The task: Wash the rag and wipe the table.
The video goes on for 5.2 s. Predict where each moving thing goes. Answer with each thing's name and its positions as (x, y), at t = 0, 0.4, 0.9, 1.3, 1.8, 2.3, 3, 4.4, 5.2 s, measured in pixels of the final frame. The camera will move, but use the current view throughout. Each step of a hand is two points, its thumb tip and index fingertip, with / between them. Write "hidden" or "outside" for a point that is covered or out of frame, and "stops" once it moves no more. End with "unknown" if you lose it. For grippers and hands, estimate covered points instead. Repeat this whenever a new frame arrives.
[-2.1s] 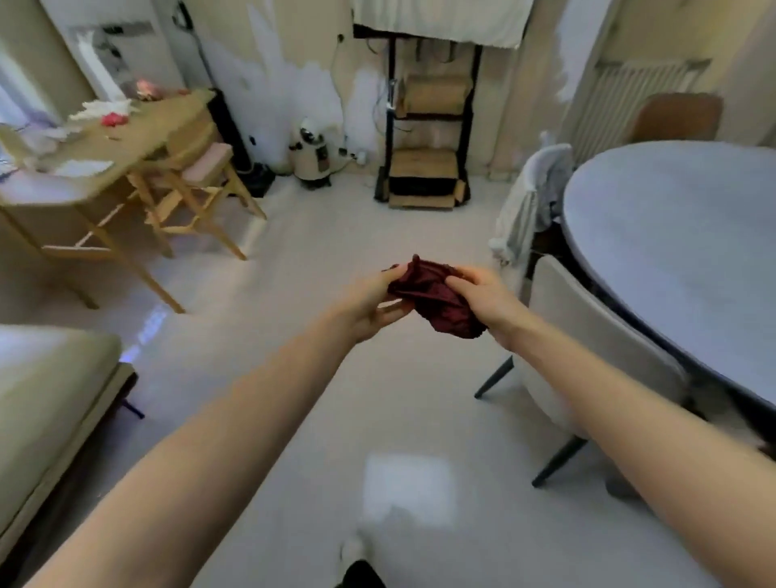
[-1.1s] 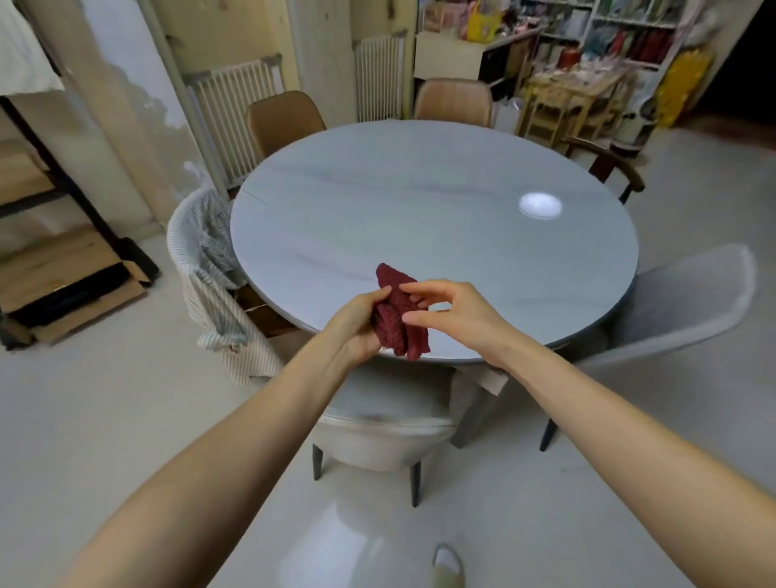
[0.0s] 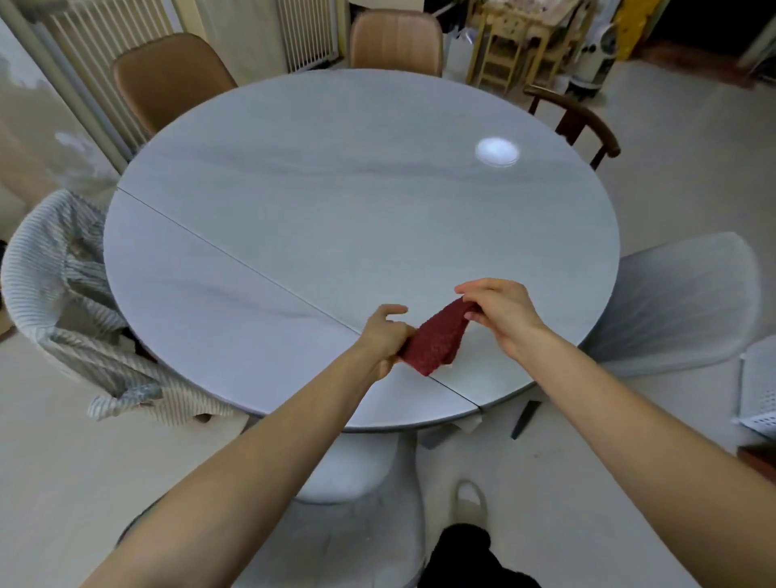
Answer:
dark red rag: (436, 337) (518, 305) (542, 269) (521, 314) (503, 277) (497, 330) (521, 346) (412, 330) (356, 298)
left hand: (414, 340)/(413, 321) (525, 327)/(518, 326) (489, 273)/(479, 278) (459, 305)/(439, 289) (464, 308)/(442, 281) (457, 326)/(435, 303) (438, 353)/(429, 324) (359, 340)/(330, 321) (344, 343)/(319, 325)
right hand: (460, 299)/(455, 292) (517, 277)/(526, 287) (537, 250)/(539, 250) (510, 283)/(508, 283) (479, 277)/(477, 259) (470, 330)/(472, 305) (495, 345)/(500, 318) (387, 343)/(383, 317) (344, 318)/(328, 299)

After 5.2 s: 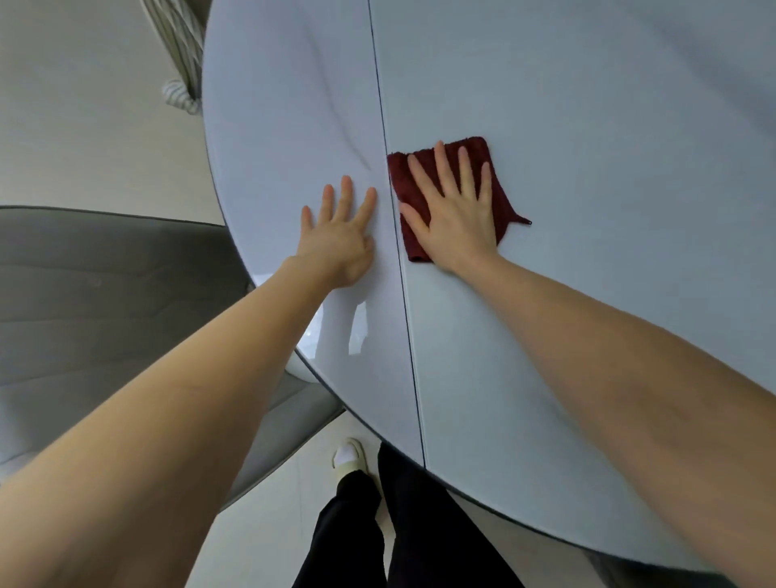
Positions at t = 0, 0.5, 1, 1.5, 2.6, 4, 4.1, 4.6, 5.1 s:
dark red rag: (449, 198) (633, 394) (705, 337) (764, 275) (703, 130) (616, 411) (620, 374) (700, 116) (611, 228)
left hand: (373, 235)/(371, 187) (529, 308)/(537, 257) (622, 216)/(625, 162) (656, 197)/(656, 147) (573, 148)/(566, 99) (537, 244)/(533, 190) (548, 233)/(545, 179) (575, 187)/(570, 137) (540, 218)/(541, 169)
right hand: (406, 207)/(417, 165) (580, 381)/(610, 337) (659, 333)/(674, 287) (718, 271)/(738, 228) (660, 124)/(685, 82) (576, 381)/(629, 366) (591, 333)/(644, 331) (659, 104)/(698, 76) (574, 247)/(572, 202)

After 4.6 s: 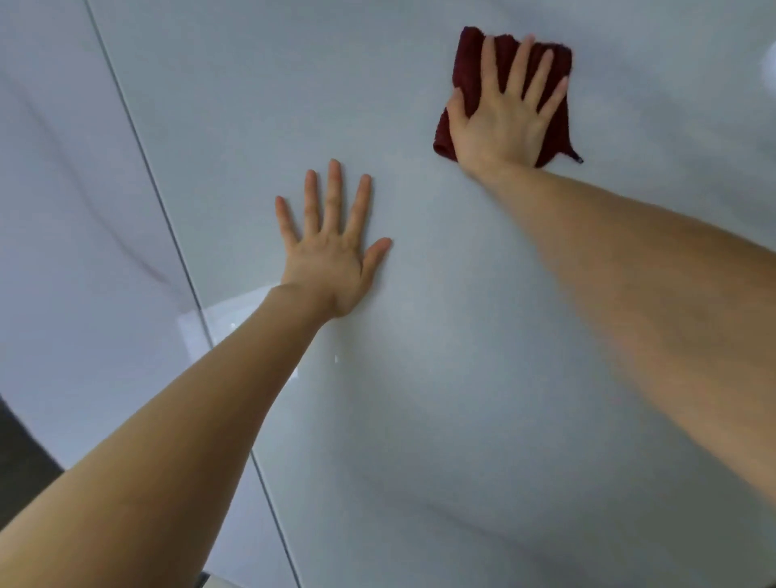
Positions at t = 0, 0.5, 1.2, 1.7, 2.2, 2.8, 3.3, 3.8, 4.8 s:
dark red rag: (508, 99) (440, 268) (376, 557) (396, 304) (355, 66) (323, 188) (281, 485) (213, 437) (166, 304)
left hand: (385, 234)/(363, 174) (358, 280)/(343, 223) (276, 482)/(286, 419) (292, 272)/(274, 202) (310, 198)/(306, 132) (243, 278)/(281, 239) (152, 396)/(175, 326) (157, 397)/(180, 327) (104, 202)/(142, 148)
right hand: (459, 98)/(493, 51) (409, 298)/(392, 247) (338, 519)/(401, 505) (358, 271)/(421, 251) (312, 76)/(317, 19) (282, 202)/(286, 152) (246, 468)/(279, 423) (167, 415)/(229, 384) (147, 258)/(207, 270)

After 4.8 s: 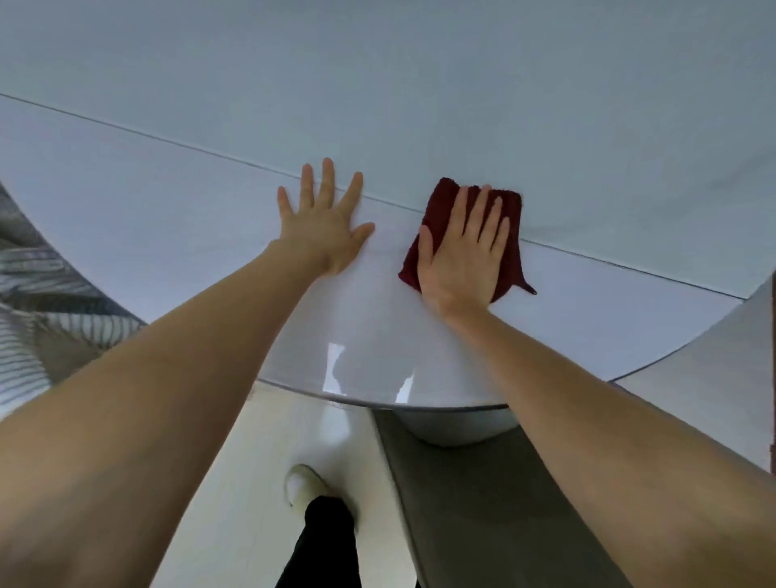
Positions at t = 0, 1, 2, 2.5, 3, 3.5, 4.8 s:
dark red rag: (467, 240) (474, 5) (446, 352) (342, 329) (417, 155) outside (302, 294)
left hand: (371, 219)/(355, 168) (413, 102)/(404, 53) (363, 242)/(378, 190) (331, 212)/(351, 168) (358, 95)/(358, 48) (365, 74)/(363, 19) (230, 165)/(249, 124)
right hand: (430, 224)/(473, 190) outside (416, 323)/(459, 299) (316, 294)/(377, 294) (395, 121)/(448, 115) outside (268, 264)/(324, 248)

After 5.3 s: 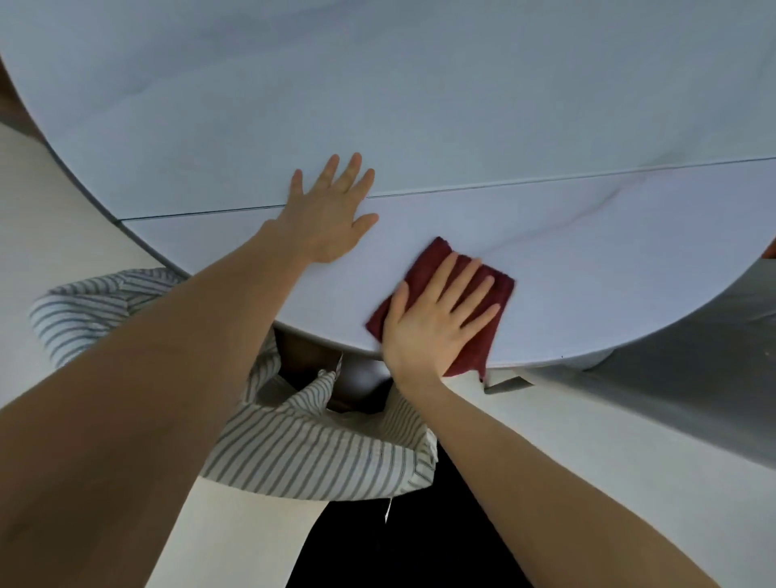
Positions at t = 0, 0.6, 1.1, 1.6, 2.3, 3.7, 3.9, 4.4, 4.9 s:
dark red rag: (444, 308) (423, 92) outside (388, 73) (355, 269) outside (279, 51) (336, 204) (234, 152)
left hand: (372, 211)/(368, 166) (344, 66)/(319, 28) (338, 49)/(312, 8) (322, 96)/(295, 56) (301, 185)/(297, 145) (240, 74)/(200, 28) (226, 80)/(187, 34) (216, 145)/(196, 97) (144, 98)/(123, 53)
right hand: (409, 284)/(455, 264) (392, 65)/(434, 47) outside (366, 99)/(347, 60) (310, 257)/(347, 222) (219, 8)/outside (257, 73)/(238, 41) (297, 204)/(318, 165) (190, 133)/(231, 103)

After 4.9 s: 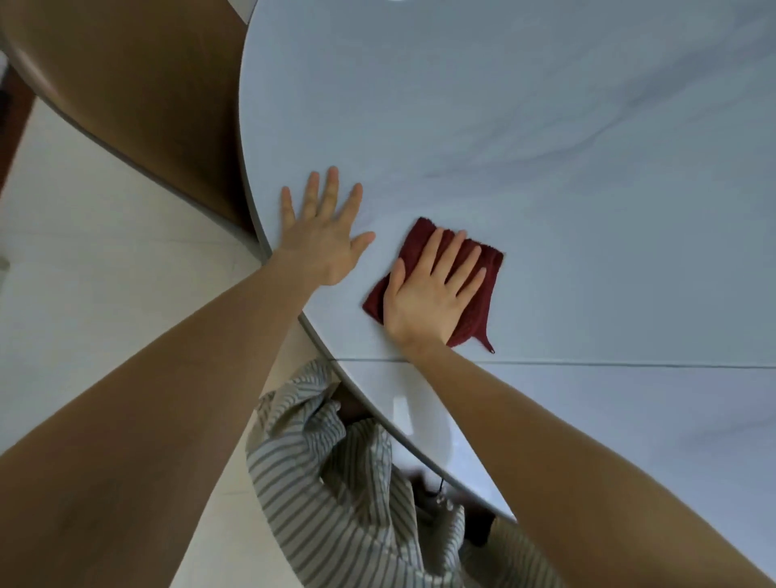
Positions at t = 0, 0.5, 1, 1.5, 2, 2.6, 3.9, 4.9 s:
dark red rag: (436, 284) (380, 93) (416, 219) (385, 335) (321, 142) (261, 160) (414, 402) (635, 529)
left hand: (370, 227)/(356, 180) (352, 189)/(331, 140) (330, 183)/(303, 144) (305, 201)/(266, 203) (286, 208)/(277, 220) (222, 223)/(232, 230) (385, 386)/(348, 385) (613, 499)/(582, 487)
right hand: (403, 263)/(441, 236) (344, 92)/(348, 56) (386, 233)/(379, 193) (341, 322)/(375, 289) (283, 138)/(292, 99) (220, 174)/(227, 189) (445, 451)/(418, 380) (684, 578)/(667, 530)

